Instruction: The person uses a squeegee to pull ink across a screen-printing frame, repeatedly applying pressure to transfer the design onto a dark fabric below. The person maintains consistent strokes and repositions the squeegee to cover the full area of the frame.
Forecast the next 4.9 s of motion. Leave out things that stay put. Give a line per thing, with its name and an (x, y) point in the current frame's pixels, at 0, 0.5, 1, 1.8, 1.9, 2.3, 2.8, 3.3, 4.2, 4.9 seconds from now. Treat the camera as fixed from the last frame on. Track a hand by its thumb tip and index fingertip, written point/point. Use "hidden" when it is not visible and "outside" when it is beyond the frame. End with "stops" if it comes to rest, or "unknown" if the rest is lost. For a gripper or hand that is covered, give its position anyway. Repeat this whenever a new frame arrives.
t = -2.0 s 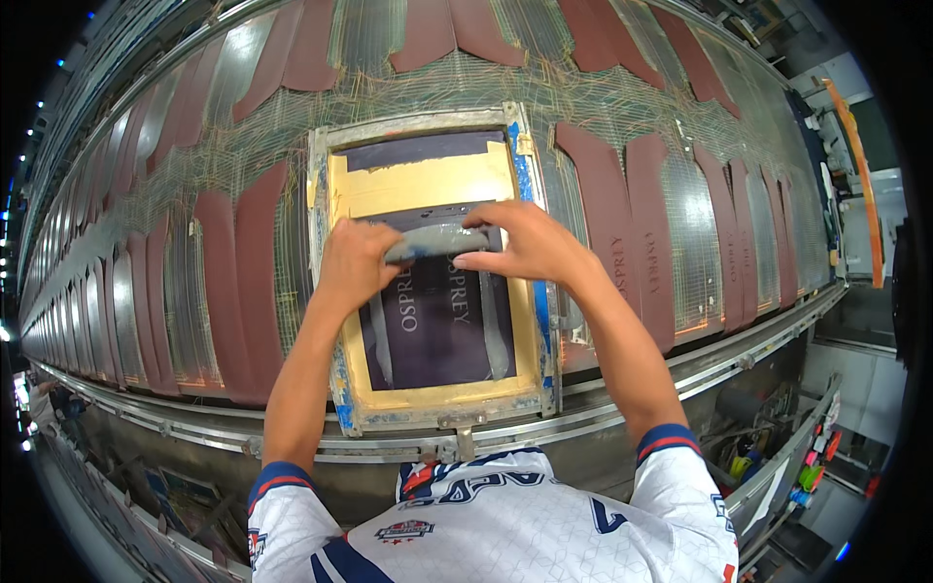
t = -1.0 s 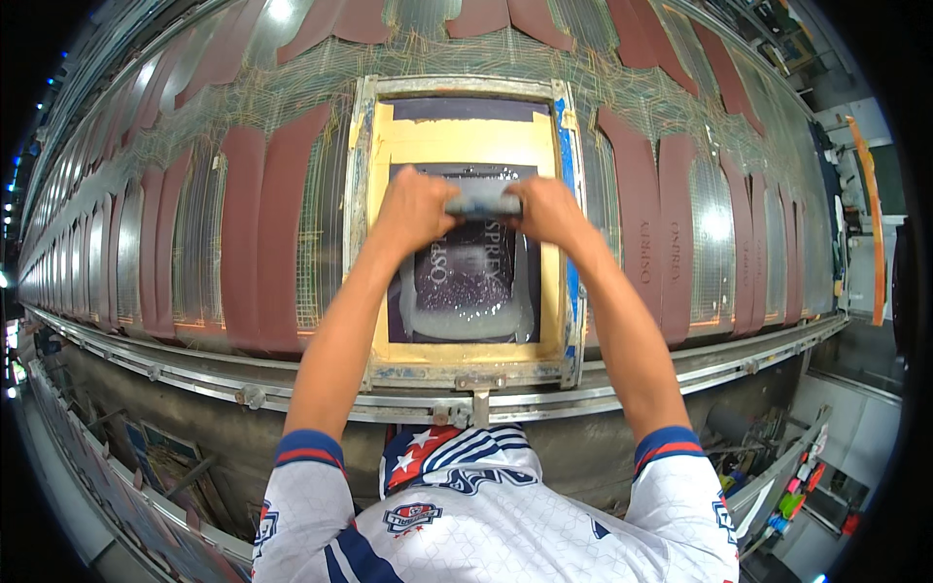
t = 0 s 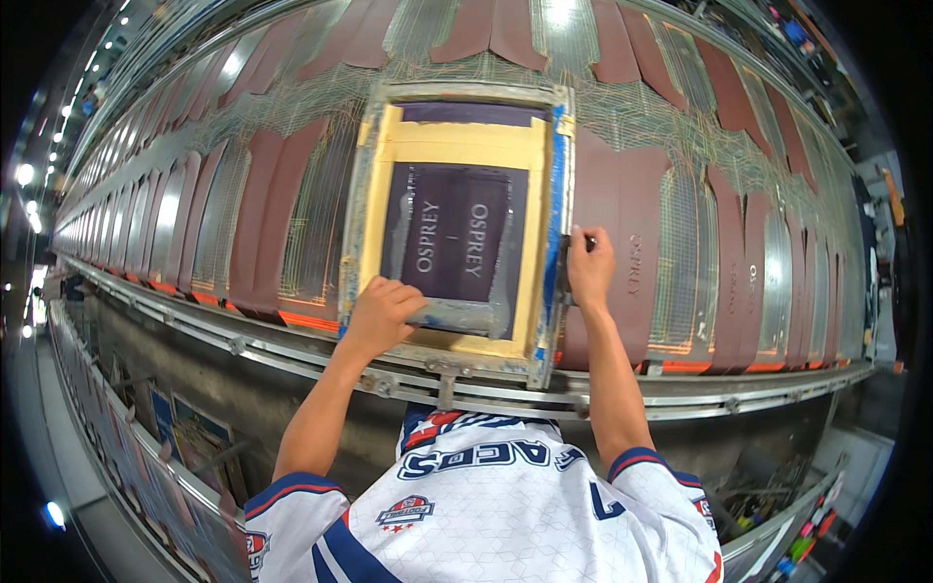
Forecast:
grey squeegee: (449, 315) (423, 335) (440, 176) (449, 199) (440, 269) (425, 312) (293, 289) (263, 315) (267, 277) (268, 287)
metal screen-printing frame with yellow tape: (455, 230) (437, 233) (429, 229) (429, 229) (429, 229) (433, 235) (307, 212) (288, 222) stops
left hand: (414, 328)/(426, 304) (392, 335)/(399, 326) (413, 186)/(414, 173) (421, 208)/(417, 198) (405, 274)/(410, 262) (390, 322)/(401, 299) (270, 295)/(274, 276) (246, 325)/(249, 309) (249, 284)/(250, 273) (253, 295)/(254, 278)
right hand: (577, 229)/(579, 237) (548, 235)/(555, 245) (463, 189)/(473, 176) (473, 213)/(475, 201) (469, 278)/(468, 263) (550, 229)/(560, 240) (393, 211)/(403, 215) (359, 212)/(371, 215) (290, 288)/(283, 270) (280, 293)/(285, 274)

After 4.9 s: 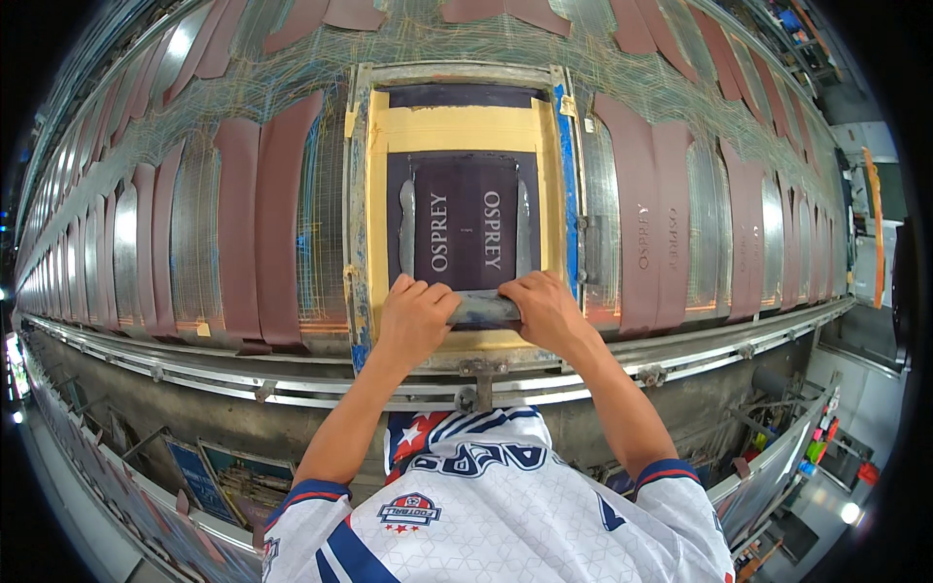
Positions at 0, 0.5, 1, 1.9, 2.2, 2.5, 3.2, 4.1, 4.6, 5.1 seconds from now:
grey squeegee: (481, 310) (476, 315) (270, 322) (258, 178) (266, 307) (263, 195) (268, 318) (166, 342) (145, 231) (163, 316)
metal screen-printing frame with yellow tape: (465, 216) (463, 214) (273, 221) (258, 227) (258, 227) (258, 227) (286, 225) (181, 242) (163, 247) (163, 247)
left hand: (444, 326)/(455, 303) (435, 332)/(447, 308) (250, 344)/(248, 325) (244, 190)/(239, 178) (247, 320)/(246, 307) (246, 212)/(241, 198) (251, 328)/(248, 311) (158, 353)/(155, 340) (145, 238)/(142, 228) (158, 321)/(153, 308)
right hand: (505, 315)/(505, 288) (600, 195)/(603, 204) (374, 200)/(386, 205) (274, 187)/(280, 172) (294, 313)/(282, 298) (287, 203)/(290, 192) (388, 197)/(406, 199) (213, 223)/(226, 226) (141, 231)/(154, 215) (176, 321)/(169, 309)

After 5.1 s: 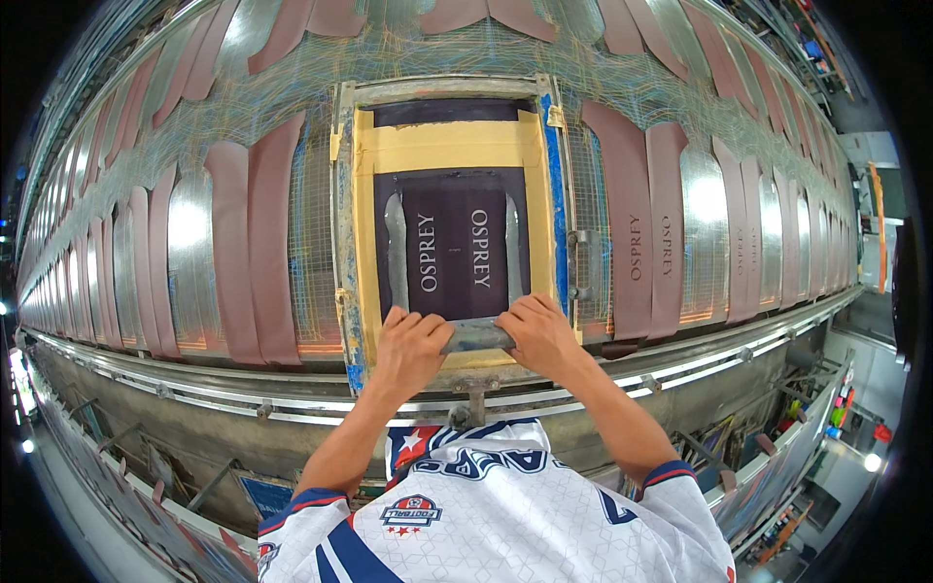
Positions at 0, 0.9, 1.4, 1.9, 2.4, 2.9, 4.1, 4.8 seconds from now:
grey squeegee: (474, 335) (470, 328) (378, 334) (279, 370) (252, 225) (276, 339) (255, 345) (172, 360)
metal screen-printing frame with yellow tape: (453, 233) (453, 233) (364, 228) (273, 250) (250, 256) (250, 256) (249, 257) (160, 268)
left hand: (441, 345)/(447, 326) (435, 346)/(444, 326) (348, 348)/(352, 326) (262, 385)/(259, 373) (239, 240)/(235, 229) (258, 346)/(254, 336) (231, 355)/(226, 339) (163, 369)/(159, 357)
right hand: (509, 338)/(502, 323) (592, 216)/(605, 210) (506, 216)/(514, 222) (372, 225)/(385, 232) (262, 228)/(274, 207) (303, 346)/(293, 331) (347, 225)/(361, 237) (207, 252)/(218, 257)

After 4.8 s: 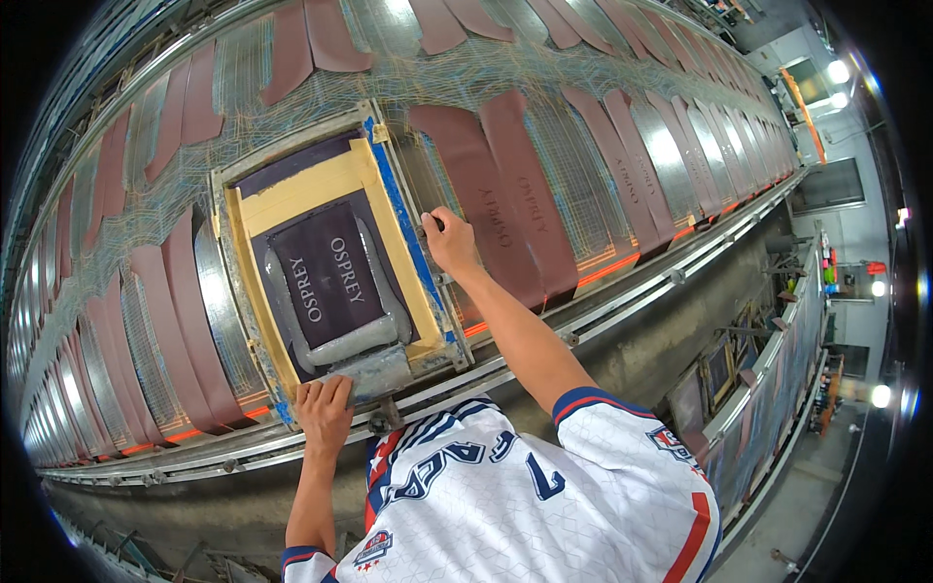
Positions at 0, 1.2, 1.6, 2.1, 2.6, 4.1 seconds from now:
grey squeegee: (367, 377) (325, 256) (353, 338) (313, 220) (360, 352) (365, 380)
left hand: (345, 402)/(346, 381) (309, 275)/(301, 266) (332, 345)/(328, 334) (301, 243)/(292, 232) (336, 363)/(333, 351) (348, 400)/(346, 384)
right hand: (426, 215)/(431, 224) (355, 259)/(350, 242) (387, 336)/(369, 315) (340, 228)/(341, 212) (395, 346)/(377, 329) (427, 211)/(438, 218)

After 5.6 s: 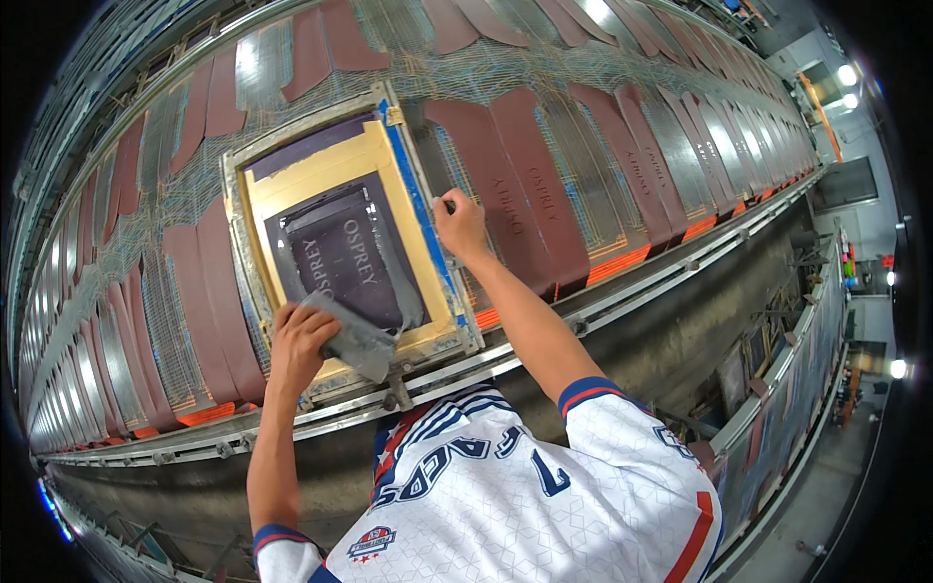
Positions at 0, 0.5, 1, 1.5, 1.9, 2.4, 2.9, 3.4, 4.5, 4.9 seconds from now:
grey squeegee: (347, 335) (372, 307) (297, 292) (282, 249) (328, 213) (368, 319) (337, 210) (374, 318) (236, 368) (213, 272)
metal screen-printing frame with yellow tape: (341, 245) (341, 253) (342, 254) (340, 251) (334, 250) (334, 250) (334, 250) (340, 250) (221, 303) (216, 303)
left hand: (324, 337)/(341, 323) (355, 296)/(372, 291) (315, 327)/(304, 338) (299, 270)/(286, 281) (311, 235)/(303, 223) (347, 328)/(342, 314) (323, 231)/(312, 226) (357, 337)/(353, 319) (231, 381)/(232, 368) (207, 284)/(205, 269)
right hand: (440, 197)/(446, 203) (436, 205)/(443, 206) (438, 205)/(446, 207) (438, 210)/(447, 210) (350, 217)/(353, 194) (397, 309)/(383, 295) (366, 217)/(364, 207) (436, 201)/(449, 203) (299, 259)/(311, 265) (294, 263)/(306, 264)

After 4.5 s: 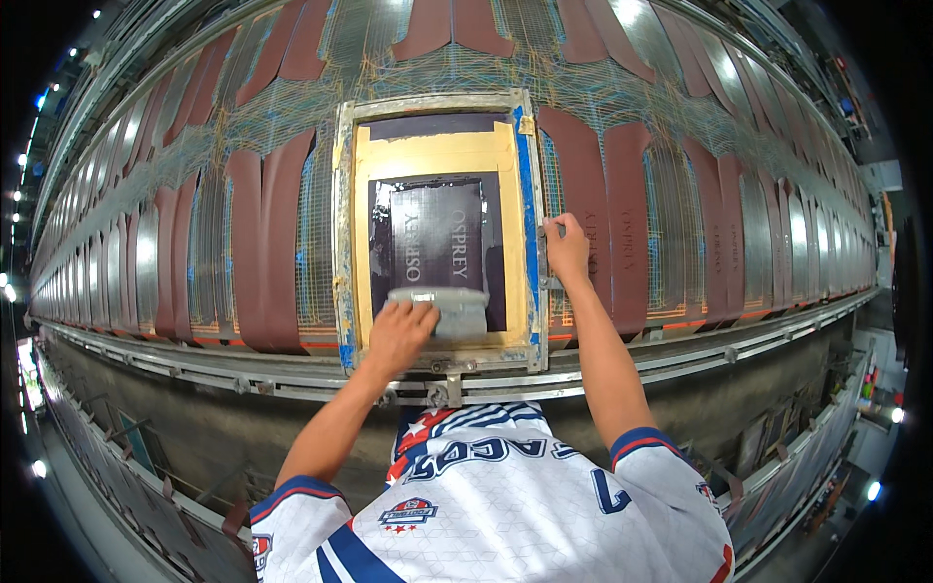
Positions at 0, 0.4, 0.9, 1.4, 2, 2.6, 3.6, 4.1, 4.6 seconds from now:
grey squeegee: (439, 310) (441, 192) (447, 312) (441, 186) (429, 310) (278, 327) (272, 212) (280, 198) (280, 325)
metal screen-printing frame with yellow tape: (437, 230) (436, 229) (436, 229) (436, 229) (422, 234) (285, 240) (294, 250) stops
left hand: (424, 323)/(432, 309) (428, 202)/(430, 184) (422, 320)/(433, 298) (425, 204)/(426, 187) (407, 325)/(414, 304) (266, 351)/(267, 328) (262, 225)/(260, 209) (271, 211)/(270, 196) (270, 329)/(273, 322)
right hand: (548, 219)/(552, 229) (549, 222)/(553, 226) (550, 220)/(554, 225) (551, 219)/(555, 224) (547, 202)/(551, 209) (364, 228)/(372, 229) (430, 401)/(430, 394) (376, 227)/(389, 219) (377, 220)/(392, 221)

